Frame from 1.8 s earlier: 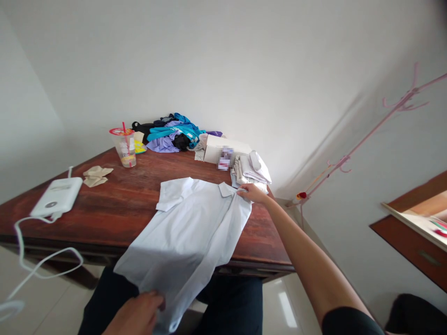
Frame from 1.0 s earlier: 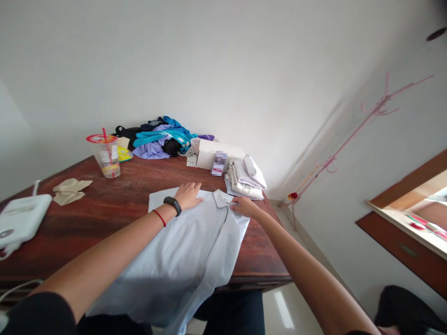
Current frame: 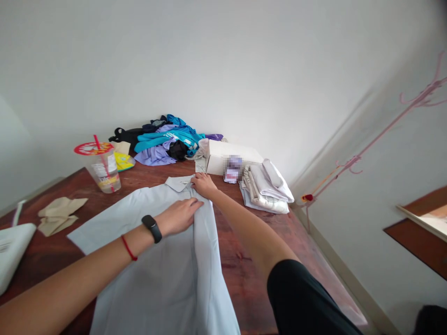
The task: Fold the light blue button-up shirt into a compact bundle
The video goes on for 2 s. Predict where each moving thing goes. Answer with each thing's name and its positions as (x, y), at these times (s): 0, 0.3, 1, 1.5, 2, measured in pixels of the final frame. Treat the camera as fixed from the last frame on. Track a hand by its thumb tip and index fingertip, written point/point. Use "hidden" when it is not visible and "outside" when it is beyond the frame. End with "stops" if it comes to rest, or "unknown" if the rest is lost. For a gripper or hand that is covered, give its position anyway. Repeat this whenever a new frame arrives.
light blue button-up shirt: (161, 261) (168, 266) (167, 276) (164, 289) (179, 277)
left hand: (192, 215)/(203, 205) (193, 215)/(205, 201) outside/(203, 302) outside/(251, 331) (218, 310)/(226, 287)
right hand: (193, 186)/(192, 183) (208, 194)/(205, 186) outside outside outside/(281, 329)

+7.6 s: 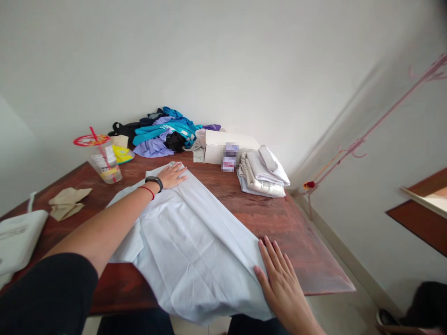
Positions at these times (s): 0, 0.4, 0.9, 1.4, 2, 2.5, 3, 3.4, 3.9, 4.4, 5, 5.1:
light blue button-up shirt: (190, 242) (191, 241) (191, 239) (201, 237) (209, 236) (212, 238) (216, 236) (214, 234) (217, 229) (220, 235) (218, 234) (223, 236)
left hand: (186, 177)/(186, 168) (183, 176)/(185, 168) (182, 173)/(183, 166) (175, 179)/(172, 169) (95, 313)/(129, 276) (115, 254)/(137, 242) (162, 228)/(174, 222) (147, 258)/(168, 241) (158, 234)/(169, 232) (162, 223)/(172, 222) (144, 237)/(157, 239) (146, 227)/(152, 231)
right hand: (257, 268)/(261, 243) (258, 270)/(262, 244) (260, 264)/(261, 238) (272, 233)/(269, 215) (280, 321)/(276, 302) (287, 321)/(274, 301) (285, 319)/(279, 289) (290, 322)/(275, 307) (327, 282)/(312, 288) (304, 257)/(306, 255) (316, 298)/(299, 282) (325, 287)/(312, 279)

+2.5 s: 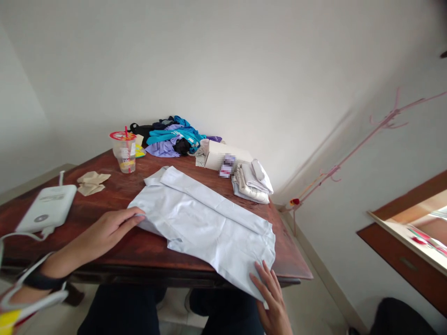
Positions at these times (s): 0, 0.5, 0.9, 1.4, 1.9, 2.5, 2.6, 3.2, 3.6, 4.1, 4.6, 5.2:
light blue button-up shirt: (208, 221) (211, 222) (210, 219) (213, 215) (214, 222) (213, 221) (217, 222) (217, 219) (219, 224) (219, 228) (220, 225) (217, 232)
left hand: (139, 219)/(153, 216) (172, 209)/(180, 206) (157, 230)/(174, 220) (167, 214)/(174, 215) (170, 207)/(177, 208) (156, 215)/(164, 220) (159, 206)/(162, 211) (169, 198)/(170, 190) (149, 213)/(162, 194) (158, 207)/(160, 201) (165, 207)/(168, 203) (185, 219)/(187, 214)
right hand: (258, 292)/(250, 274) (257, 290)/(255, 267) (260, 288)/(250, 277) (287, 256)/(278, 263) (277, 246)/(279, 246) (282, 275)/(271, 265) (287, 264)/(280, 262) (281, 236)/(281, 245) (288, 251)/(284, 257) (291, 274)/(292, 286) (293, 261)/(293, 274) (282, 254)/(285, 248)

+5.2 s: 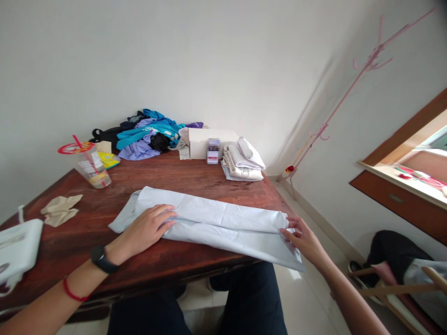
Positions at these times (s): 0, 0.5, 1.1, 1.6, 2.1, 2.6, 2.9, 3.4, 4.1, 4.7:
left hand: (174, 222)/(177, 215) (173, 226)/(186, 228) (177, 248)/(184, 232) (143, 240)/(138, 239) (120, 245)/(125, 227) (128, 229)/(129, 227) (128, 239)/(128, 242) (133, 251)/(141, 228) (123, 253)/(138, 235) (145, 204)/(143, 213)
right hand: (282, 228)/(284, 221) (273, 230)/(274, 224) (260, 273)/(256, 248) (265, 259)/(263, 241) (268, 259)/(265, 241) (267, 260)/(265, 240) (266, 272)/(266, 240) (273, 260)/(269, 242) (293, 257)/(286, 247) (289, 217)/(288, 226)

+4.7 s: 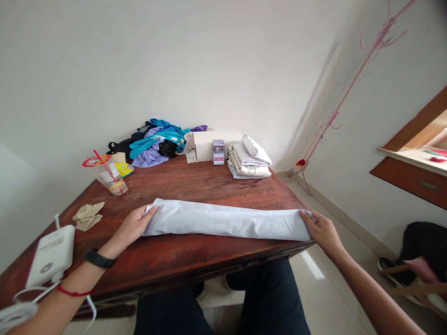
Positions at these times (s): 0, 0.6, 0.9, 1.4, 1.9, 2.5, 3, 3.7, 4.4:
light blue button-up shirt: (225, 221) (226, 219) (228, 216) (227, 215) (222, 215) (222, 212) (226, 215) (224, 214) (227, 210)
left hand: (159, 206)/(158, 215) (165, 195)/(163, 202) (168, 194)/(166, 198) (172, 193)/(169, 193) (231, 220)/(231, 206) (217, 207)/(215, 195) (195, 205)/(198, 194) (181, 200)/(183, 191) (210, 207)/(215, 194)
right hand: (301, 212)/(301, 221) (297, 210)/(298, 217) (298, 209)/(296, 212) (296, 210)/(297, 215) (299, 211)/(301, 216) (241, 213)/(244, 200) (273, 215)/(275, 204) (279, 213)/(284, 203) (285, 218)/(285, 214)

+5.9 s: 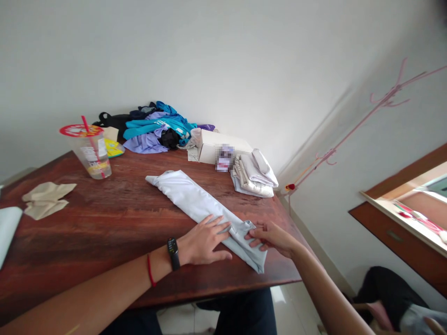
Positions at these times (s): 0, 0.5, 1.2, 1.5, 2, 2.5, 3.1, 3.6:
light blue button-up shirt: (206, 209) (204, 208) (211, 212) (215, 221) (210, 246) (202, 240) (200, 247) (199, 240)
left hand: (232, 257)/(232, 237) (231, 255)/(244, 233) (233, 263)/(240, 238) (230, 301)/(240, 248) (201, 300)/(224, 286) (201, 296)/(200, 285) (195, 295)/(187, 262) (193, 271)/(181, 244)
right hand: (247, 232)/(245, 230) (239, 246)/(239, 222) (241, 255)/(244, 224) (249, 285)/(244, 251) (246, 303)/(229, 277) (227, 282)/(224, 289) (216, 288)/(214, 276) (218, 269)/(222, 249)

